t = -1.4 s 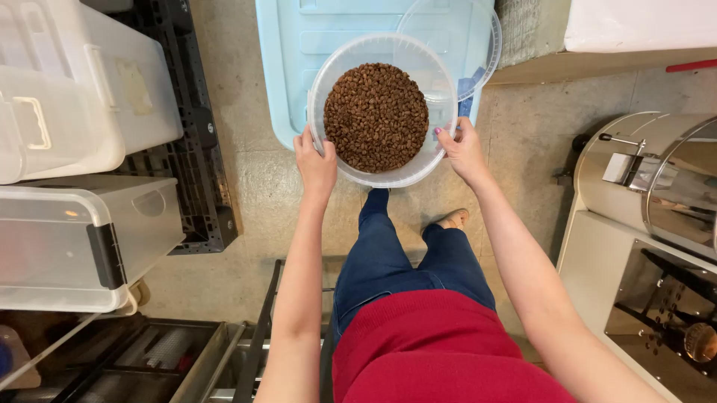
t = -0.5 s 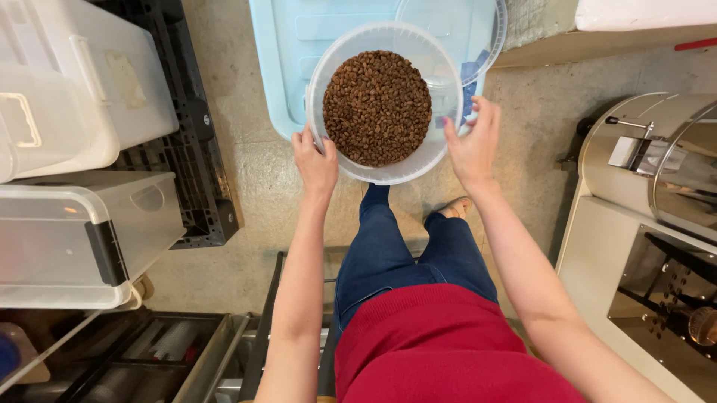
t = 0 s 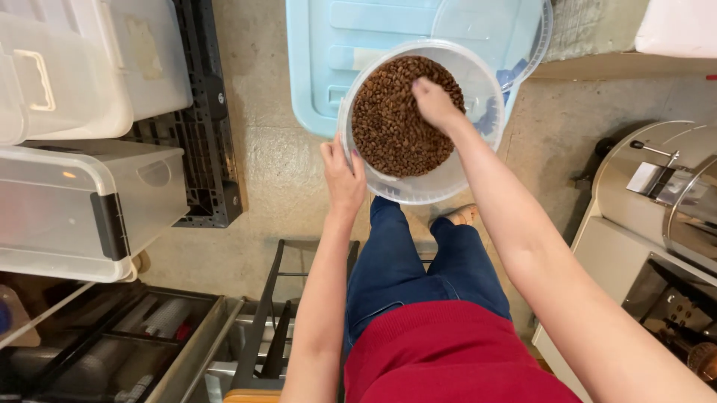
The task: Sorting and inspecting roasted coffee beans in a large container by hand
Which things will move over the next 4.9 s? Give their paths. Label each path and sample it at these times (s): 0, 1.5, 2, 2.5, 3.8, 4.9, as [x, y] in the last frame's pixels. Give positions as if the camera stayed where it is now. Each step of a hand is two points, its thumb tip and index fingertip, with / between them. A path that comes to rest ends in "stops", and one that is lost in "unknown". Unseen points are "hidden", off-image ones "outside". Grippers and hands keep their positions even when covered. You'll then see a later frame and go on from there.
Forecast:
right hand: [415, 82]/[417, 78] [399, 107]/[410, 114] [414, 98]/[412, 100] [408, 107]/[395, 119] [430, 104]/[395, 109] [417, 128]/[406, 121]

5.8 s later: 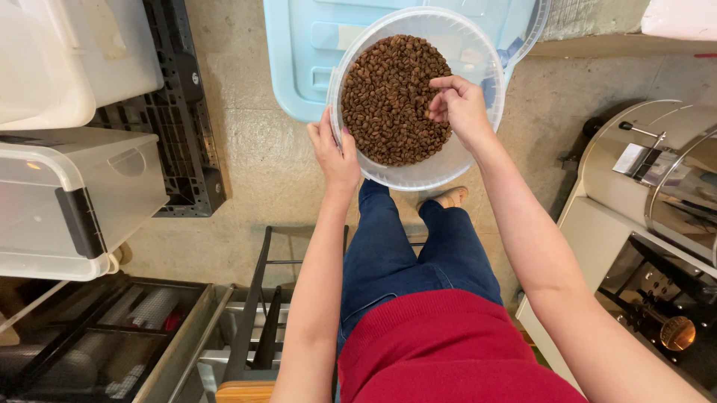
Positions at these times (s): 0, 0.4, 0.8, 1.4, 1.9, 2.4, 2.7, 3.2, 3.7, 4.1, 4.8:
clear plastic bucket of coffee beans: [412, 100] [412, 97] [413, 100] [409, 99] [404, 95] [411, 98] [413, 97] [342, 126] stops
left hand: [343, 127]/[330, 104] [345, 130]/[330, 103] [347, 127]/[332, 100] [348, 119]/[336, 99] [341, 117]/[330, 99] [346, 122]/[334, 103] [347, 124]/[333, 103] [309, 150]/[306, 141] [315, 241]/[305, 232] [331, 280]/[319, 273] [422, 322]/[409, 307]
right hand: [447, 90]/[431, 83] [409, 61]/[407, 51] [404, 64]/[404, 62] [427, 85]/[424, 103] [447, 89]/[434, 94] [400, 99]/[392, 94] [400, 101]/[391, 97] [349, 140]/[338, 133] [303, 172]/[298, 167] [342, 221]/[327, 224] [431, 309]/[419, 309]

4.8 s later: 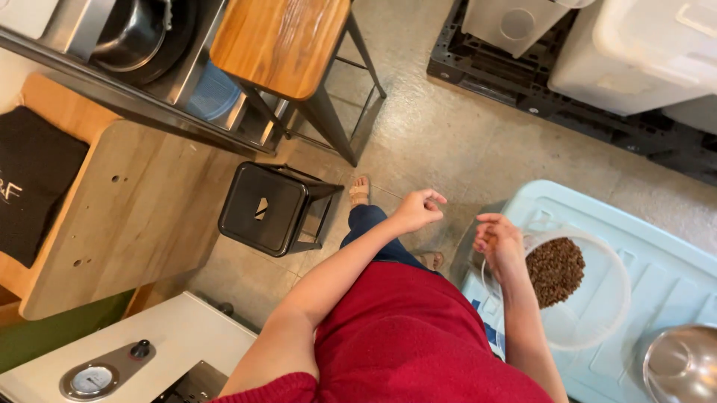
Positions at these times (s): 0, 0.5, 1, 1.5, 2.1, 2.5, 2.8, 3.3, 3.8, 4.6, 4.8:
small round metal tin: hidden hidden hidden hidden hidden [385, 35] [410, 16] [466, 40] [609, 218] [692, 325] [665, 266]
left hand: [437, 218]/[443, 203] [405, 181]/[406, 169] [309, 30]/[312, 27] [337, 12]/[339, 4] [324, 37]/[325, 25] [346, 67]/[351, 55] [363, 51]/[369, 48] [410, 94]/[397, 54] [506, 169]/[526, 145] [646, 268]/[655, 272] [635, 246]/[649, 249]
right hand: [488, 228]/[481, 216] [436, 195]/[428, 188] [415, 141]/[408, 140] [429, 157]/[422, 153] [427, 143]/[420, 140] [448, 121]/[442, 117] [460, 44]/[438, 44] [496, 90]/[474, 65] [536, 184]/[540, 171] [609, 284]/[607, 281] [600, 244]/[600, 241]

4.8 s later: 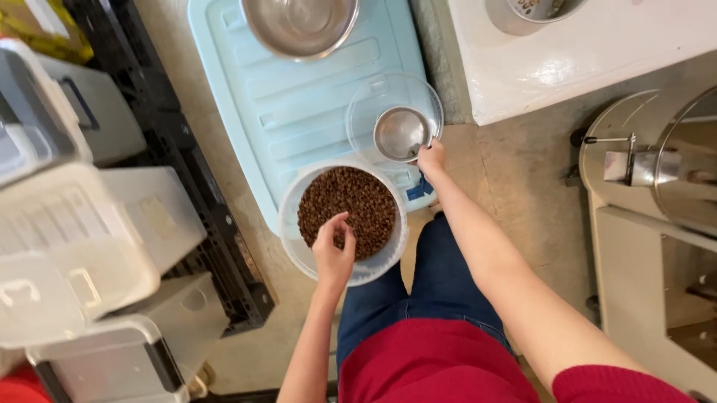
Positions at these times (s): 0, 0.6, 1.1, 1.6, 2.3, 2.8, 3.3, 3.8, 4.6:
small round metal tin: [402, 134] [427, 121] stops
low black metal stool: [414, 391] [414, 391] [414, 391] [414, 391] [414, 391] [414, 391] [433, 402] [437, 373] [460, 356]
left hand: [345, 230]/[346, 215] [377, 204]/[383, 187] [390, 210]/[403, 206] [453, 269]/[475, 270] [498, 339]/[517, 348] [489, 345]/[484, 338] [407, 303]/[399, 299] [398, 294]/[399, 289] [480, 266]/[489, 259]
right hand: [425, 141]/[424, 137] [429, 180]/[431, 176] [400, 213]/[396, 206] [457, 296]/[456, 287] [509, 362]/[509, 351] [508, 352]/[506, 340] [423, 343]/[425, 343] [399, 314]/[402, 315] [425, 326]/[429, 324]

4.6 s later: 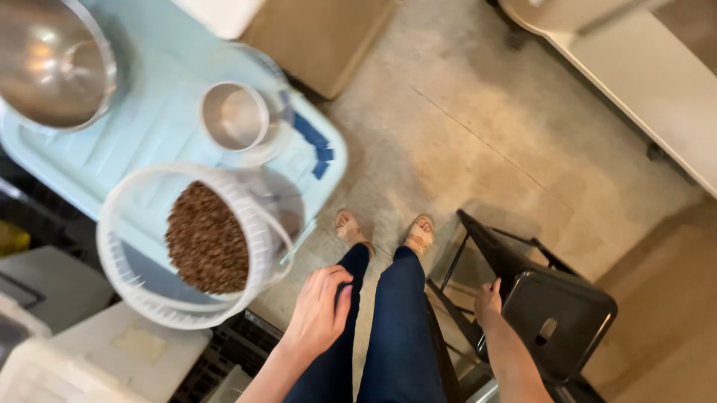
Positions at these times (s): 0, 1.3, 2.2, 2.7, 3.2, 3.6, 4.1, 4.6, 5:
clear plastic bucket of coffee beans: [199, 243] [126, 299] [175, 357] [177, 362] [170, 355] [163, 330] [123, 363] stops
left hand: [350, 291]/[350, 277] [122, 384]/[90, 372] outside outside outside outside outside outside outside
right hand: [481, 309]/[485, 300] [314, 166]/[324, 181] [207, 349]/[160, 340] [197, 360]/[162, 337] [165, 313]/[124, 317] [176, 288]/[147, 283] [127, 334]/[75, 340] [131, 302]/[113, 287] [139, 381]/[130, 354]

